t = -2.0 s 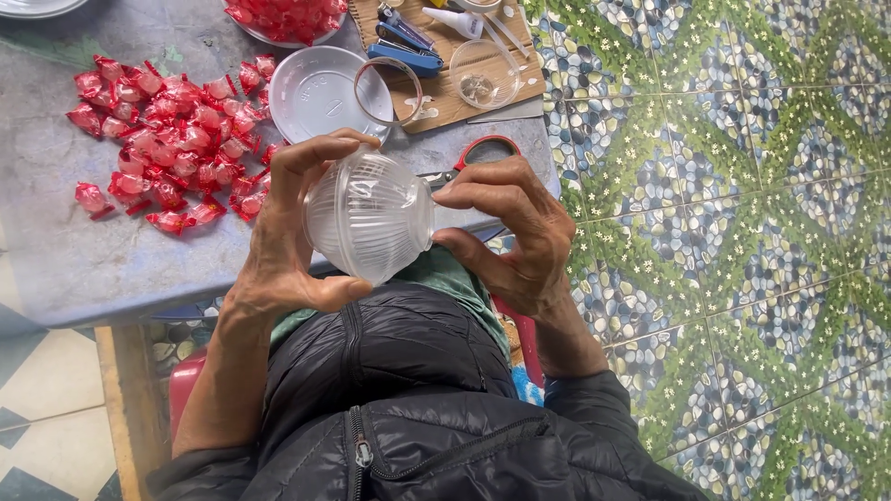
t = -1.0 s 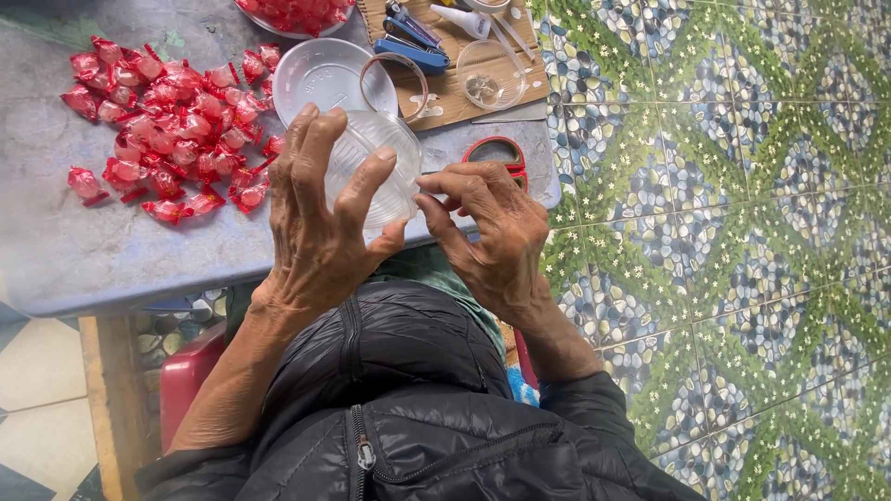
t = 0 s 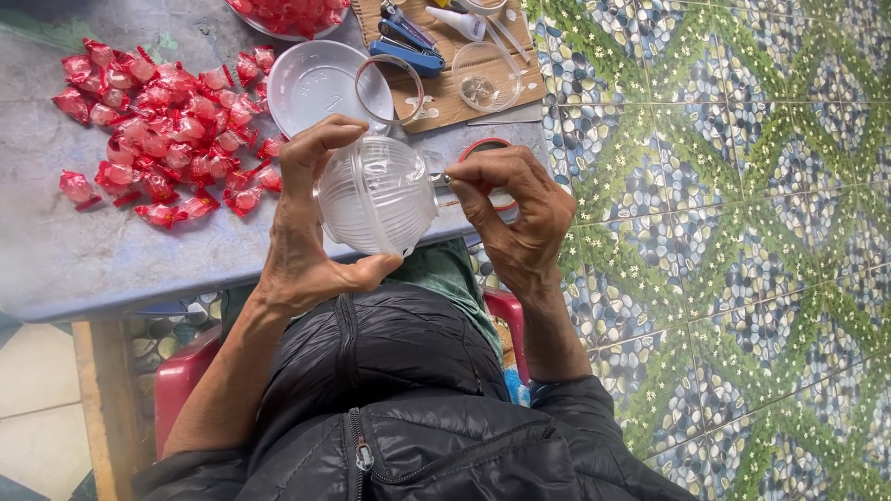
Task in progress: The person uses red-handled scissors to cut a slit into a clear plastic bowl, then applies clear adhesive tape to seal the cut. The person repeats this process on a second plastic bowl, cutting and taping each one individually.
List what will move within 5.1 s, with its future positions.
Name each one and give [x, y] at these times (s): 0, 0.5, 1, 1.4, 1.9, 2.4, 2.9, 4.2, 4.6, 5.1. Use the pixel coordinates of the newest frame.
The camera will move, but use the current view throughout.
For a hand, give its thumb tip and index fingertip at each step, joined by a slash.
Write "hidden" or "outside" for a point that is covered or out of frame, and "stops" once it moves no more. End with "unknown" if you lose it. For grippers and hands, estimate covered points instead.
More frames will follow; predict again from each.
clear ribbed plastic bowls joined rim to rim: [376, 195] [384, 220] [384, 228] [382, 221] [394, 220] [392, 220] [388, 217] [385, 264] [388, 271] [384, 276]
left hand: [394, 253]/[350, 133] [369, 278]/[371, 144] [390, 304]/[371, 169] [406, 288]/[351, 157] [427, 285]/[377, 178] [428, 287]/[372, 164] [420, 277]/[370, 154] [368, 310]/[407, 169] [370, 309]/[419, 183] [360, 317]/[422, 193]
right hand: [452, 177]/[457, 172] [432, 189]/[431, 171] [433, 211]/[439, 196] [450, 212]/[452, 188] [454, 200]/[447, 202] [440, 218]/[444, 212] [422, 233]/[421, 209] [431, 238]/[418, 226] [437, 233]/[415, 228] [421, 219]/[425, 228]

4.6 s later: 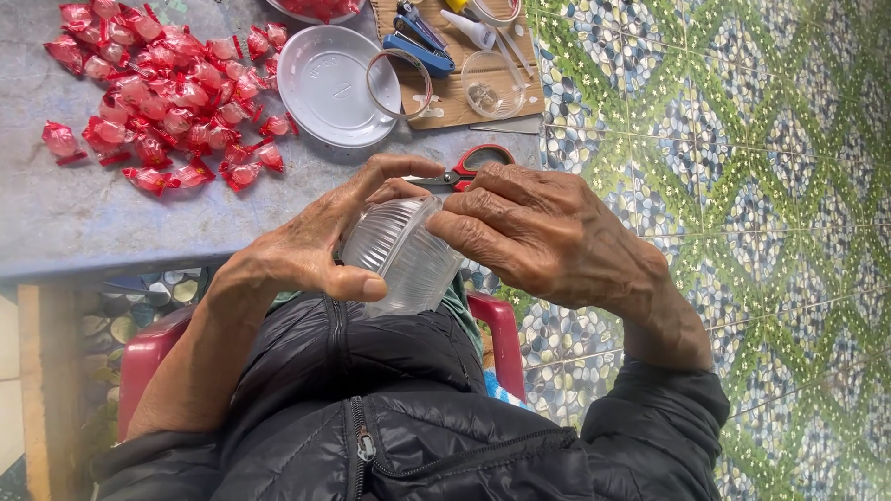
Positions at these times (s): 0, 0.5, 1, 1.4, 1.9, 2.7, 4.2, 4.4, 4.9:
clear ribbed plastic bowls joined rim to rim: [402, 255] [400, 259] [399, 261] [400, 269] [389, 261] [392, 271] [386, 268] [383, 264] [382, 260]
left hand: [386, 289]/[438, 173] [379, 294]/[440, 183] [379, 292]/[440, 196] [370, 296]/[442, 209] [350, 287]/[425, 196] [347, 293]/[426, 212] [337, 301]/[424, 203] [331, 299]/[424, 200] [320, 297]/[413, 196]
right hand: [451, 223]/[433, 215] [443, 206]/[445, 216] [444, 230]/[430, 214] [435, 235]/[431, 222] [434, 231]/[423, 212] [428, 220]/[424, 220] [435, 212]/[443, 230] [435, 222]/[438, 227] [459, 268]/[438, 248]

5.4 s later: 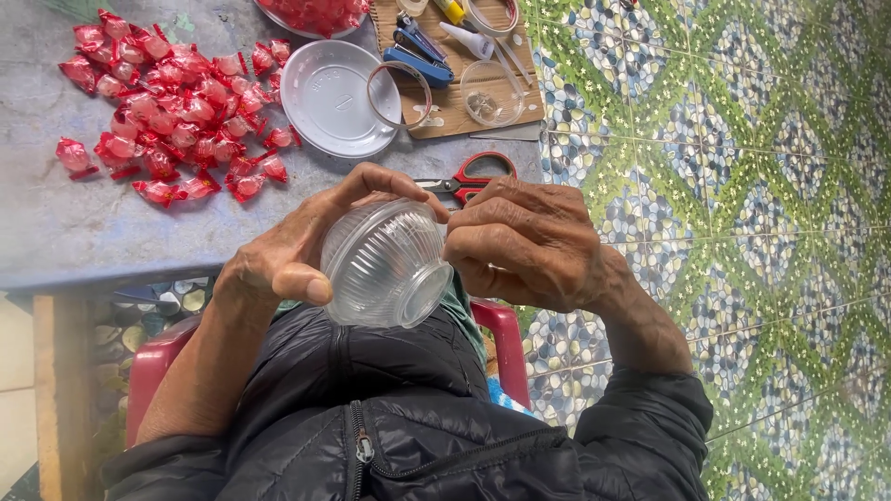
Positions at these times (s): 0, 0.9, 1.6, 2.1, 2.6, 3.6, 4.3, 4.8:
clear ribbed plastic bowls joined rim to rim: [386, 260] [389, 263] [384, 257] [391, 222] [391, 213] [391, 229] [412, 182] [396, 191]
left hand: [324, 297]/[416, 199] [334, 289]/[426, 205] [335, 293]/[414, 196] [400, 280]/[398, 157] [404, 271]/[394, 154] [362, 286]/[390, 156] [346, 198]/[364, 127] [397, 227]/[372, 131]
right hand: [455, 238]/[451, 249] [445, 270]/[441, 255] [440, 253]/[436, 234] [442, 214]/[452, 202] [456, 191]/[456, 205] [451, 257]/[448, 192] [466, 182]/[476, 185] [449, 205]/[453, 199]

